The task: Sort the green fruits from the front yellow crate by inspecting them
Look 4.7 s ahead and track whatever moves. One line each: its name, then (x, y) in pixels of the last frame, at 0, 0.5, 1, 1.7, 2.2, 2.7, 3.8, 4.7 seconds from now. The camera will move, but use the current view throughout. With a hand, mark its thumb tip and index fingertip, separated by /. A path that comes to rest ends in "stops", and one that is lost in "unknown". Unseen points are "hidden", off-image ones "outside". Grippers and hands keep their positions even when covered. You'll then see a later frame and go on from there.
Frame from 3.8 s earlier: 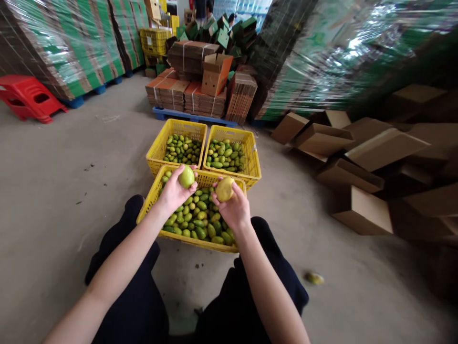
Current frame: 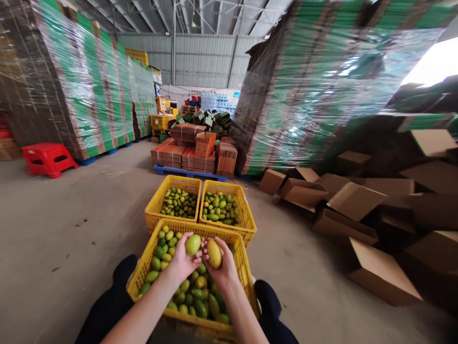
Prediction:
small green mango: (192, 245) (190, 241) (190, 242) (194, 233) (195, 236) (191, 236) (192, 237) (189, 240)
yellow mango: (214, 253) (209, 247) (209, 243) (212, 238) (208, 240) (204, 242) (205, 238) (206, 246)
left hand: (193, 233)/(201, 239) (187, 234)/(194, 237) (188, 234)/(192, 239) (200, 245)/(194, 226) (197, 247)/(195, 229) (192, 233)/(189, 229) (197, 246)/(195, 227) (190, 223)/(186, 228)
right hand: (212, 238)/(210, 237) (211, 242)/(209, 238) (213, 236)/(203, 241) (209, 243)/(212, 229) (202, 247)/(210, 232) (204, 238)/(208, 233) (200, 245)/(207, 232) (200, 239)/(203, 239)

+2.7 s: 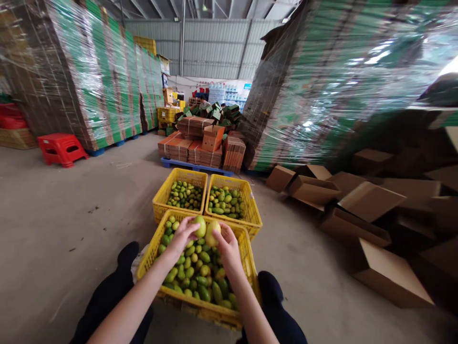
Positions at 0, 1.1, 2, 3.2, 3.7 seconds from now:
small green mango: (200, 226) (200, 227) (197, 231) (185, 227) (185, 228)
left hand: (200, 224)/(198, 220) (205, 236)/(203, 219) (199, 215)/(194, 219) (183, 211)/(194, 216) (185, 215)/(193, 219)
right hand: (213, 229)/(216, 225) (208, 236)/(215, 224) (208, 230)/(211, 230) stops

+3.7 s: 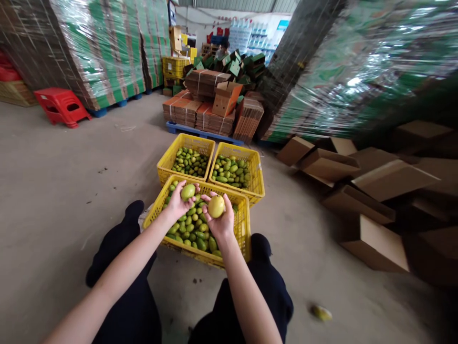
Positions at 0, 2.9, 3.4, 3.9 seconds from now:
right hand: (224, 193)/(213, 195) (209, 251)/(211, 238) (203, 241)/(205, 238) unknown

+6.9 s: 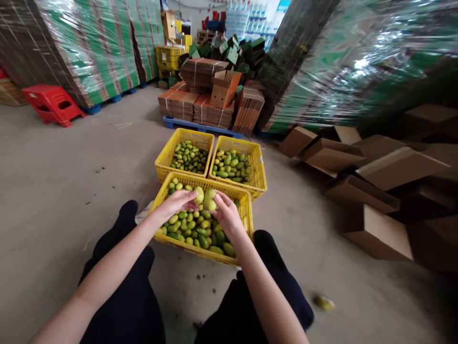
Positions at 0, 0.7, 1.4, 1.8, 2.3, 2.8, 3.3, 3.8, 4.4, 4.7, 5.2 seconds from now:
oblong green mango: (210, 200) (212, 197) (211, 195) (215, 207) (215, 208) (213, 207) (212, 204) (215, 202) (219, 195) (215, 197) (215, 197)
left hand: (199, 192)/(199, 199) (203, 203)/(201, 188) (199, 198)/(199, 185) (195, 184)/(201, 193) (193, 182)/(199, 190) (196, 187)/(197, 195) (190, 189)/(196, 191) (191, 184)/(200, 195) (205, 198)/(198, 187) (206, 205)/(200, 190) (198, 190)/(199, 187)
right hand: (213, 194)/(211, 192) (207, 201)/(215, 191) (210, 199)/(216, 189) (216, 194)/(213, 200) (223, 191)/(211, 200) (212, 196)/(211, 202) (216, 201)/(210, 195) (218, 191)/(209, 198) (211, 197)/(220, 192) (210, 202)/(216, 192) (218, 199)/(218, 193)

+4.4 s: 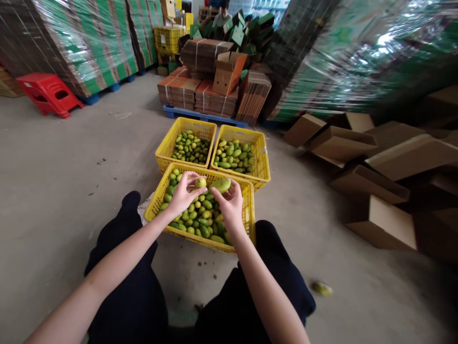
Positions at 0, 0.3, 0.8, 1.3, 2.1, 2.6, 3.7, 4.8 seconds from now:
small yellow-green mango: (201, 183) (203, 186) (202, 184) (194, 187) (194, 188) (194, 190) stops
oblong green mango: (221, 185) (217, 188) (217, 187) (219, 195) (221, 193) (222, 197) stops
left hand: (206, 188)/(199, 177) (207, 195)/(201, 181) (199, 181)/(200, 177) (194, 177)/(200, 183) (197, 172)/(201, 181) (198, 178)/(200, 183) (193, 175)/(199, 179) (194, 176)/(200, 181)
right hand: (213, 188)/(222, 182) (212, 192)/(217, 182) (219, 189)/(220, 183) (221, 181)/(216, 187) (225, 180)/(220, 189) (223, 182)/(220, 189) (219, 183)/(216, 188) (222, 188)/(218, 185)

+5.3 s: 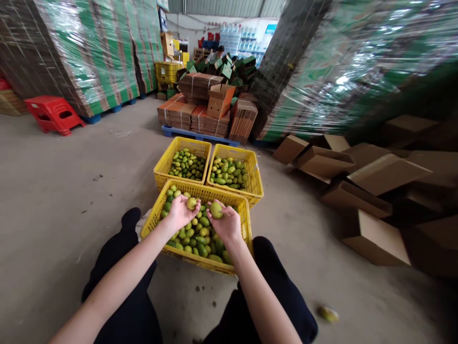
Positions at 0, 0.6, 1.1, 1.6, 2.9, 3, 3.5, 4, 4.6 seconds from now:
small yellow-green mango: (191, 204) (192, 199) (190, 198) (194, 199) (198, 194) (197, 193) (200, 196) (192, 200) (191, 200)
oblong green mango: (216, 209) (213, 203) (212, 204) (213, 206) (214, 201) (212, 201) (214, 201) (223, 205) (227, 206)
left hand: (190, 199)/(195, 196) (186, 191)/(198, 198) (183, 190)/(195, 198) (189, 191)/(196, 199) (205, 201)/(199, 190) (203, 200)/(198, 190) (205, 203)/(199, 191) (196, 190)/(195, 192) (189, 189)/(194, 193)
right hand: (220, 209)/(221, 203) (216, 197)/(212, 202) (215, 197)/(214, 206) (214, 198)/(214, 206) (208, 206)/(215, 196) (207, 207)/(214, 197) (209, 206)/(215, 196) (222, 198)/(224, 202) (234, 194)/(223, 197)

